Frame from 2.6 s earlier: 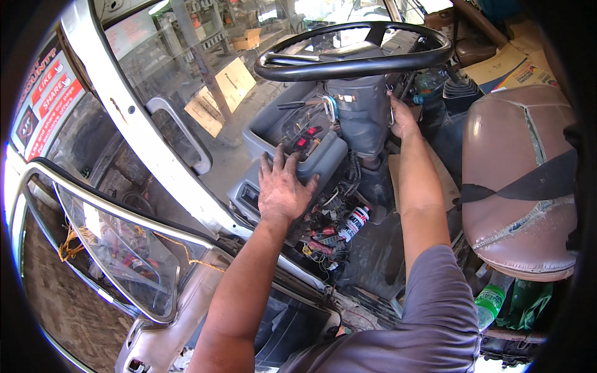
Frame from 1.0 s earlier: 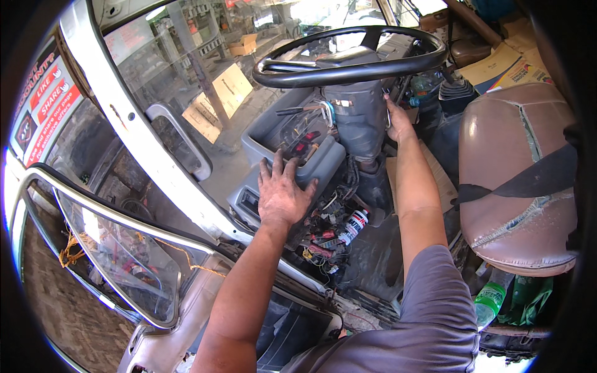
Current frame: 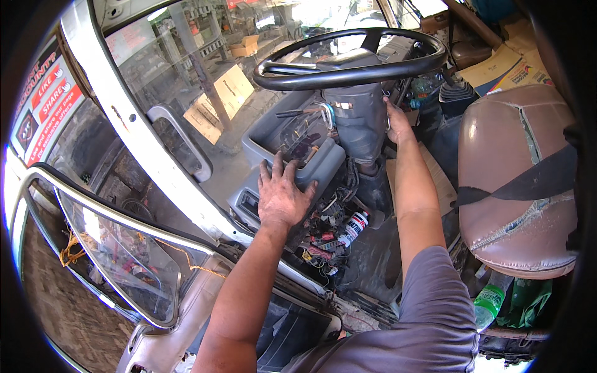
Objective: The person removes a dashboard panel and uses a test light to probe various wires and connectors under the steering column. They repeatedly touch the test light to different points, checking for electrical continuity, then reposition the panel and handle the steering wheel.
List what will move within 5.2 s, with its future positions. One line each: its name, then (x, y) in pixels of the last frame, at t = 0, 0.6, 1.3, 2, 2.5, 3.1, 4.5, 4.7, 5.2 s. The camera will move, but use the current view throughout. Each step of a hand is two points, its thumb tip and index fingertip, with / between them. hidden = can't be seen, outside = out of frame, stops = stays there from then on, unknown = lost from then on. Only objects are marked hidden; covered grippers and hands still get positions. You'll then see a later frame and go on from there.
left hand: (312, 184)/(297, 162) (312, 184)/(295, 161) (312, 184)/(296, 161) (310, 183)/(293, 159) (306, 179)/(291, 156) (303, 173)/(287, 152) (271, 159)/(273, 146) (291, 166)/(274, 148) (300, 174)/(282, 155)
right hand: (384, 95)/(374, 100) (383, 96)/(374, 99) (385, 97)/(375, 99) (402, 139)/(398, 138) (344, 301)/(348, 293) unknown

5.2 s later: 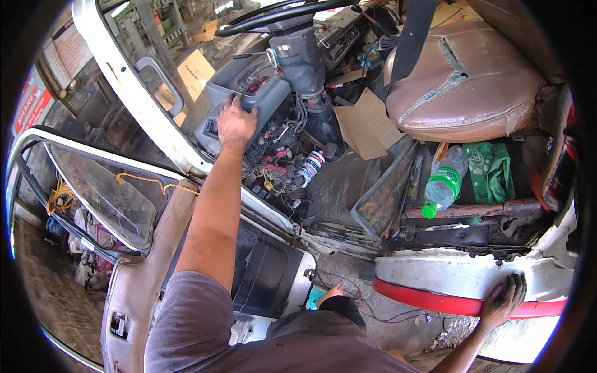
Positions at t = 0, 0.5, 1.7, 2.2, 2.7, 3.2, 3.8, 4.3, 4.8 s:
left hand: (254, 107)/(239, 95) (252, 107)/(238, 94) (251, 106)/(236, 94) (251, 107)/(236, 94) (242, 106)/(230, 94) (233, 120)/(222, 114) (266, 306)/(262, 296) (266, 299)/(263, 293) (268, 299)/(264, 291)
right hand: (509, 281)/(513, 276) (509, 284)/(513, 277) (508, 286)/(513, 279) (507, 285)/(512, 279) (499, 281)/(509, 271) (492, 278)/(504, 266) (499, 273)/(508, 263) stops

